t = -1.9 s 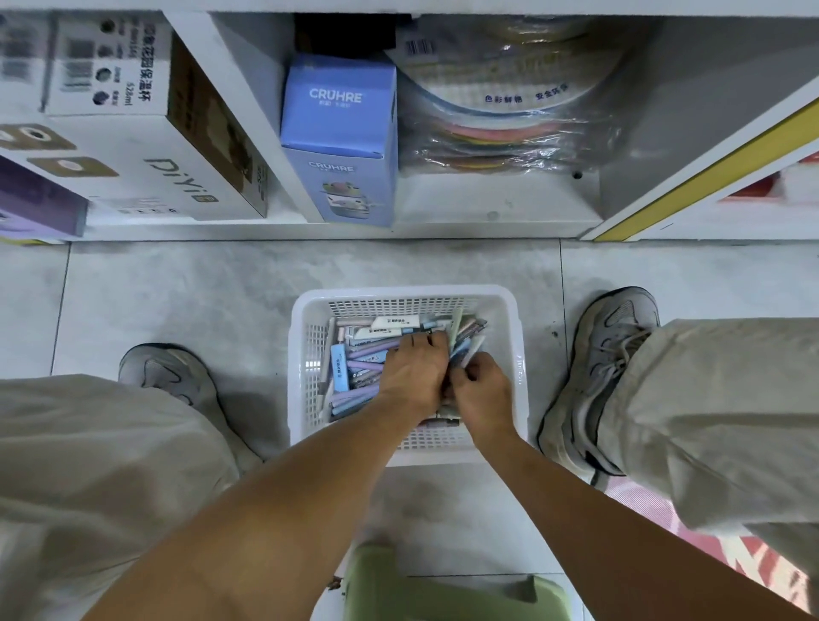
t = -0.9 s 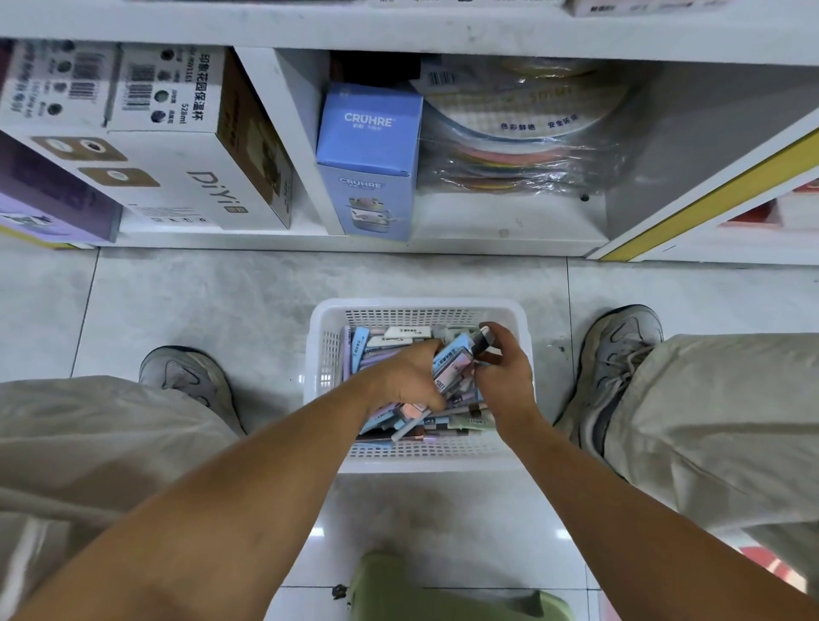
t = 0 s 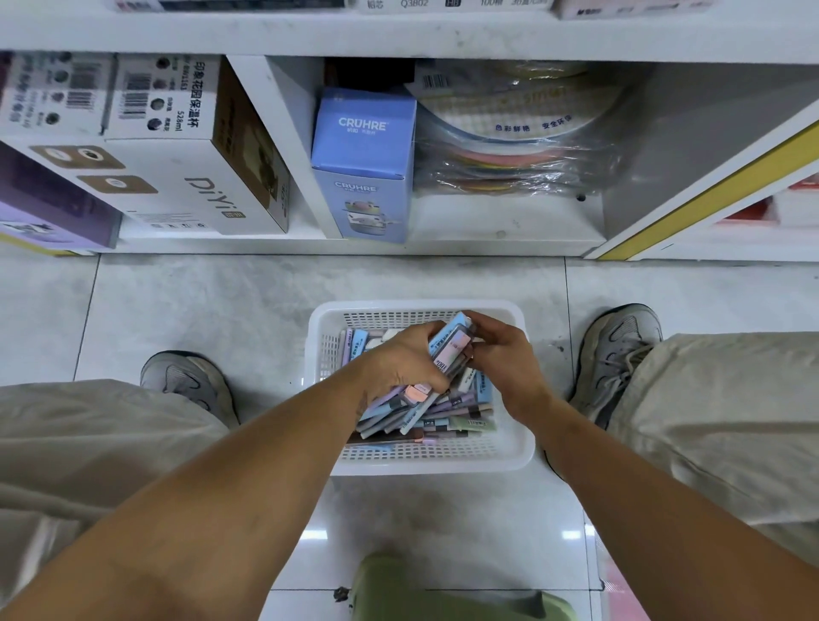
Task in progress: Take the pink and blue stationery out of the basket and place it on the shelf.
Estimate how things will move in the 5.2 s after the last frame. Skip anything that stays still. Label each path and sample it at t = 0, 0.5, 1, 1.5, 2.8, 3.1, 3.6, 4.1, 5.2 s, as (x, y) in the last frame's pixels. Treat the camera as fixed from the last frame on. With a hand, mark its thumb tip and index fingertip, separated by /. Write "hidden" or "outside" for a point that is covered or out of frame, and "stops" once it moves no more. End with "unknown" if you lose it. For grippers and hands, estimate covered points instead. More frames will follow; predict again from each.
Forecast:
pale grey pen: (421, 408) (426, 395) (444, 339) (486, 181) outside hidden hidden hidden hidden
purple pen: (383, 399) (390, 399) (403, 376) (347, 302) outside hidden hidden hidden hidden
light blue pen: hidden hidden (418, 364) (396, 239) outside outside hidden outside outside
pink pencil lead case: (449, 352) (453, 330) (431, 255) outside hidden hidden hidden hidden hidden
blue eraser: (447, 334) (443, 315) (413, 242) outside hidden hidden hidden hidden hidden
left hand: (444, 389)/(459, 344) (451, 373)/(462, 339) (449, 316)/(462, 293) (527, 36)/outside unknown
right hand: (470, 353)/(450, 324) (482, 361)/(459, 309) (470, 354)/(432, 318) outside outside unknown

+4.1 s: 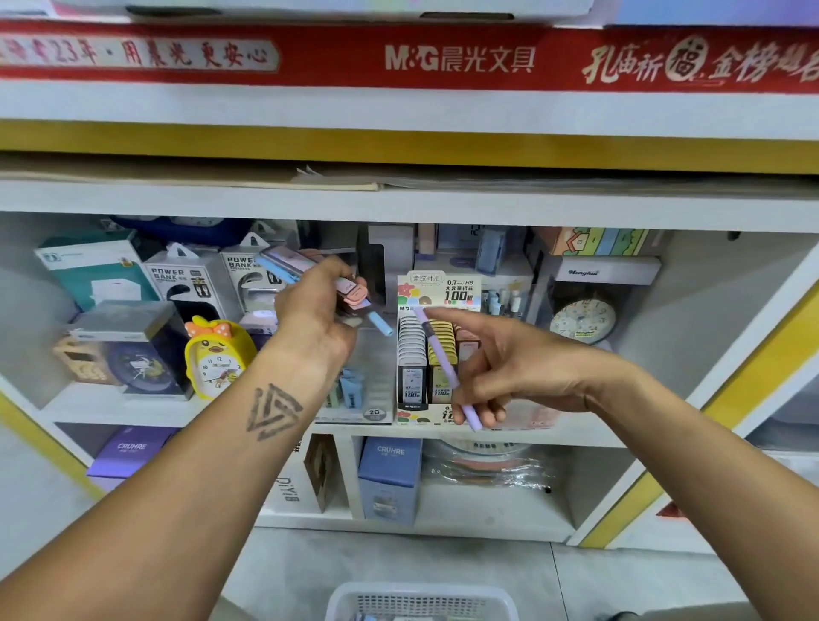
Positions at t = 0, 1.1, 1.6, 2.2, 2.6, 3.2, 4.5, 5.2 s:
purple pen: (447, 368) (537, 309) (525, 324) (525, 324) hidden hidden hidden hidden
light blue pen: (374, 318) (470, 376) (464, 381) (472, 396) (471, 397) (514, 323) hidden (495, 332)
pink pencil lead case: (314, 271) (440, 310) (437, 313) (453, 321) (455, 319) (446, 318) (412, 292) (474, 278)
second pink pencil lead case: hidden hidden hidden hidden (475, 307) (462, 314) (416, 349) (406, 331)
blue eraser: (278, 269) (410, 291) (406, 293) hidden hidden (412, 295) (366, 278) (365, 279)
left hand: (355, 279)/(343, 271) (474, 330)/(468, 317) (471, 333)/(466, 319) (490, 345)/(489, 328) (491, 340)/(499, 322) (485, 330)/(478, 320) (453, 278)/(449, 300) (416, 281)/(422, 313)
right hand: (461, 409)/(426, 318) (547, 292)/(545, 297) (547, 311)/(523, 290) (561, 323)/(550, 301) (485, 309)/(478, 318) (518, 300)/(522, 293) (435, 339)/(443, 331) (508, 293)/(500, 270)

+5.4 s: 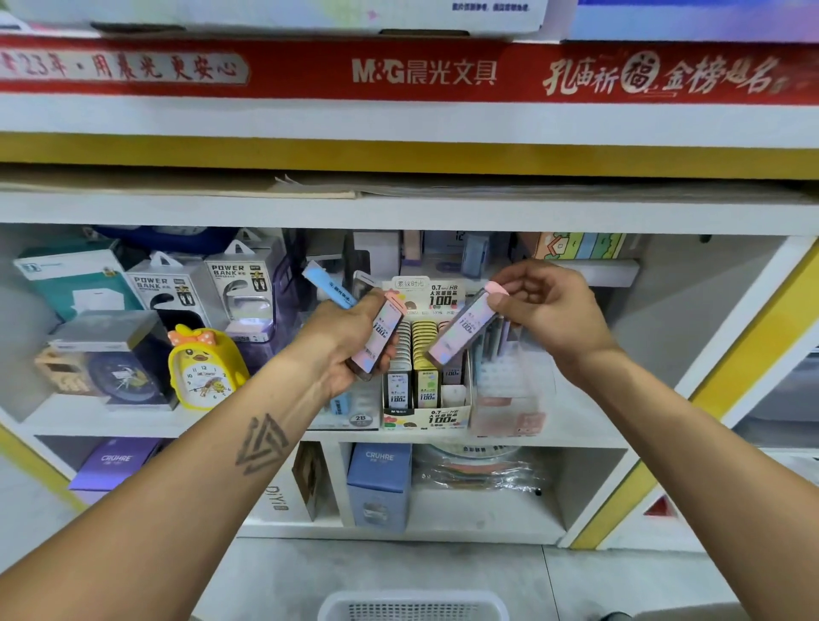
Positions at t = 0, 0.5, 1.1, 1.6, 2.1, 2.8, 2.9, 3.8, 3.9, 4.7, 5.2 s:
pink pencil lead case: (466, 325) (456, 354) (454, 360) (452, 364) (452, 364) hidden hidden hidden hidden hidden hidden
second pink pencil lead case: (377, 333) (408, 356) (456, 333) (452, 359) (451, 368) hidden hidden hidden hidden hidden hidden
blue eraser: (329, 286) (368, 299) (349, 291) (373, 298) (431, 282) (343, 355) (337, 350) (329, 370) (328, 369) (332, 379) hidden
white eraser: hidden hidden (395, 330) (417, 343) (413, 369) (280, 338) (273, 337) (276, 344) (276, 343) (275, 343) (307, 354)
black pencil lead case with white cap: (367, 284) (404, 306) (379, 311) (401, 323) (403, 343) (254, 323) (247, 321) (251, 327) (251, 327) (251, 325) (291, 323)
left hand: (387, 289)/(398, 317) (423, 312)/(426, 340) (400, 308)/(397, 326) (426, 323)/(415, 344) (434, 353)/(417, 361) (283, 323)/(284, 338) (277, 323)/(279, 336) (278, 326)/(276, 338) (278, 326)/(276, 339) (278, 325)/(278, 342) (325, 319)/(329, 337)
right hand: (491, 298)/(491, 284) (457, 327)/(451, 325) (477, 289)/(472, 288) (456, 322)/(455, 326) (427, 286)/(433, 286) (347, 333)/(351, 329) (344, 330)/(347, 325) (338, 359)/(348, 360) (339, 357)/(348, 360) (349, 363)/(346, 375) (322, 330)/(323, 328)

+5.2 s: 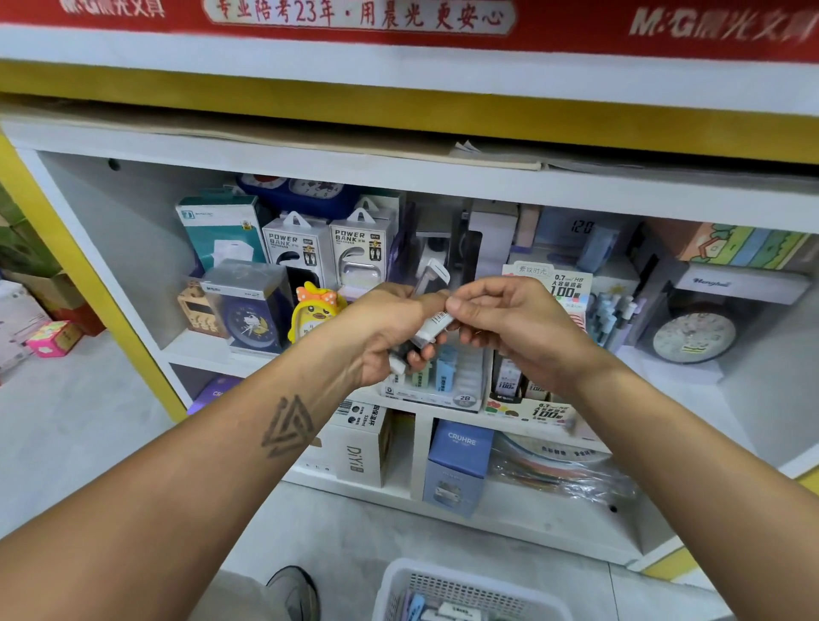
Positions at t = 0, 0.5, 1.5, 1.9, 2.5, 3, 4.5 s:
white eraser: (434, 327) (503, 307) (447, 297) (433, 292) (414, 303) hidden hidden
black pencil lead case with white cap: (422, 294) (483, 301) (363, 311) (355, 316) (351, 315) (411, 321) (512, 375)
pink eraser: hidden hidden (351, 273) (344, 278) (340, 276) (397, 279) (473, 310)
second white eraser: hidden (447, 357) (344, 337) (339, 342) (336, 341) (382, 347) (438, 347)
left hand: (457, 294)/(455, 314) (502, 290)/(499, 315) (376, 281)/(392, 311) (368, 286)/(379, 311) (364, 284)/(377, 311) (419, 277)/(436, 313) (473, 314)/(479, 308)
right hand: (455, 306)/(452, 303) (509, 321)/(508, 311) (463, 287)/(460, 275) (455, 278)/(451, 278) (431, 294)/(415, 293) (428, 278)/(424, 285) (521, 344)/(506, 342)

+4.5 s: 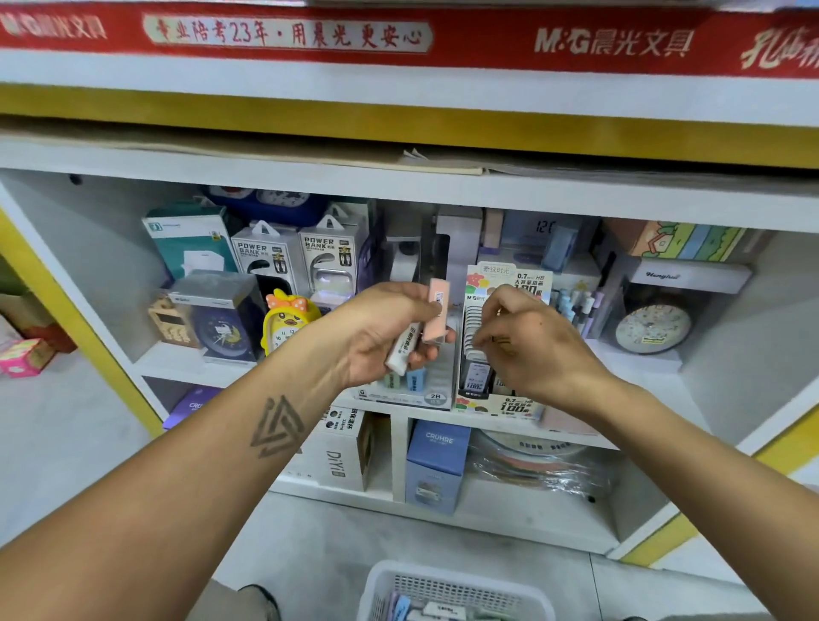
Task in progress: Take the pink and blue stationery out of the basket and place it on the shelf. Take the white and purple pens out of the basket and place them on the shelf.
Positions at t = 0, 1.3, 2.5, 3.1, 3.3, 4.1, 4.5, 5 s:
pink eraser: (436, 310) (433, 346) (436, 376) stops
second white eraser: (404, 347) (369, 347) (385, 343) (390, 345) (393, 343) hidden hidden hidden
left hand: (436, 314)/(444, 308) (378, 327)/(385, 327) (380, 345)/(390, 328) (385, 351)/(390, 330) (391, 344)/(392, 326) (370, 404)/(415, 339) (373, 407)/(414, 342) (417, 418)/(433, 407)
right hand: (485, 341)/(471, 340) (437, 339)/(435, 332) (446, 357)/(442, 377) (413, 321)/(398, 313) (417, 319)/(403, 315) (439, 341)/(428, 339) (440, 348)/(433, 350) (453, 428)/(433, 427)

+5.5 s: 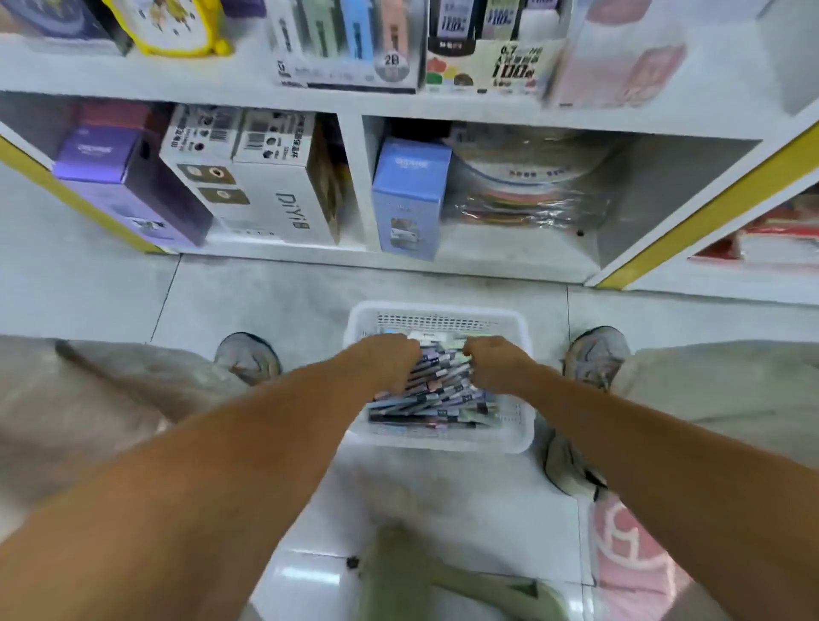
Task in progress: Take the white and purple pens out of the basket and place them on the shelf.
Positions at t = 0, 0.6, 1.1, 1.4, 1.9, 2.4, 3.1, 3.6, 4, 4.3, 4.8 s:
bunch of white and purple pens: (429, 378) (429, 378) (437, 378) (433, 379) (436, 374) (426, 343) (442, 205) outside outside outside outside
white pen with grey band: hidden hidden hidden hidden hidden hidden (473, 281) outside outside outside outside
left hand: (394, 383)/(399, 363) (432, 381)/(428, 337) (421, 386)/(420, 365) (422, 383)/(421, 372) (412, 384)/(428, 370) (438, 362)/(430, 354) (483, 213)/(486, 194) outside outside outside outside
right hand: (480, 374)/(477, 361) (475, 375)/(487, 340) (466, 377)/(472, 345) (464, 374)/(471, 346) (469, 381)/(470, 346) (477, 375)/(483, 343) (481, 275)/(453, 246) (559, 54)/outside outside outside outside

